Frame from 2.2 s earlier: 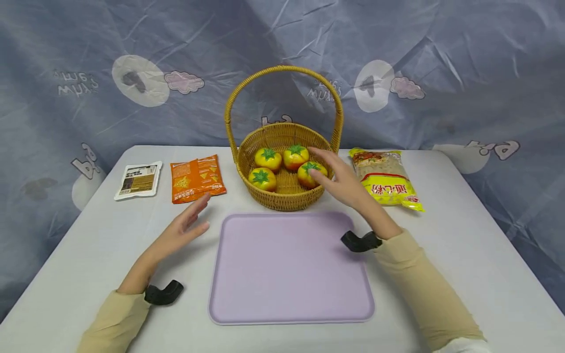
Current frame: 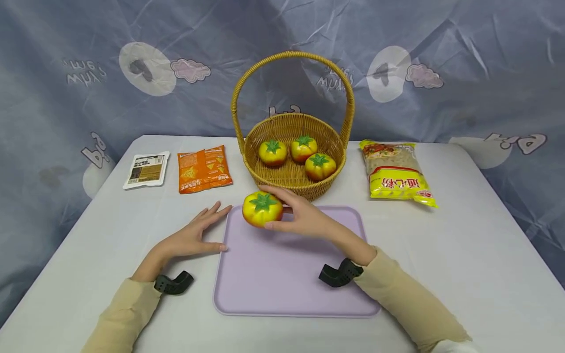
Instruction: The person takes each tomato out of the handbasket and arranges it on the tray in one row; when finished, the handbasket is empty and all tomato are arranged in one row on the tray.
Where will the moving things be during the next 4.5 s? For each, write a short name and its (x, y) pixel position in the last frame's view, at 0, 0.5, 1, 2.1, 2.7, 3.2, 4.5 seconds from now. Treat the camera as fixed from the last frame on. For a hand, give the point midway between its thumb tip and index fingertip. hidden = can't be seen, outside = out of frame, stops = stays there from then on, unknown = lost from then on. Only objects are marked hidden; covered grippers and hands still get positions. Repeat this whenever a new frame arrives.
yellow-red tomato: (262, 209) (245, 218) (241, 216) stops
yellow-red tomato: (320, 167) (320, 167) (320, 167) (320, 167) (314, 171) (306, 173) (280, 221)
right hand: (269, 205) (250, 216) (248, 214) (337, 140) (317, 164) (301, 174) (277, 217)

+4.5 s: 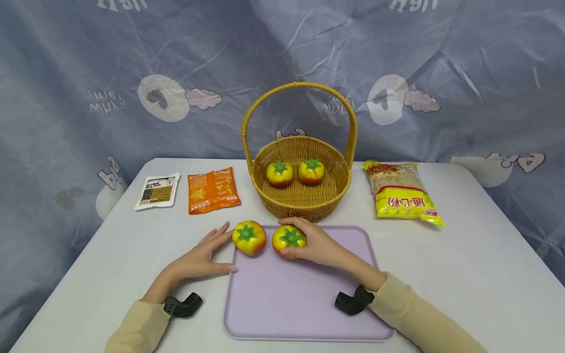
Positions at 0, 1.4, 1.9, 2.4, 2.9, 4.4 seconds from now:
yellow-red tomato: (311, 172) (311, 172) (311, 172) (306, 172) (322, 177) (322, 236)
right hand: (286, 237) (330, 149) (318, 161) (306, 171) (323, 174) (336, 215)

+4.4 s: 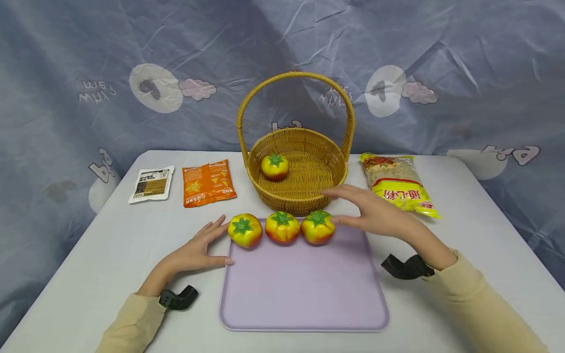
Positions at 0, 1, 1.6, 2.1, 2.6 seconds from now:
yellow-red tomato: (275, 167) (275, 167) (278, 161) (337, 185) (357, 224)
right hand: (332, 207) (280, 155) (279, 156) (340, 183) (360, 222)

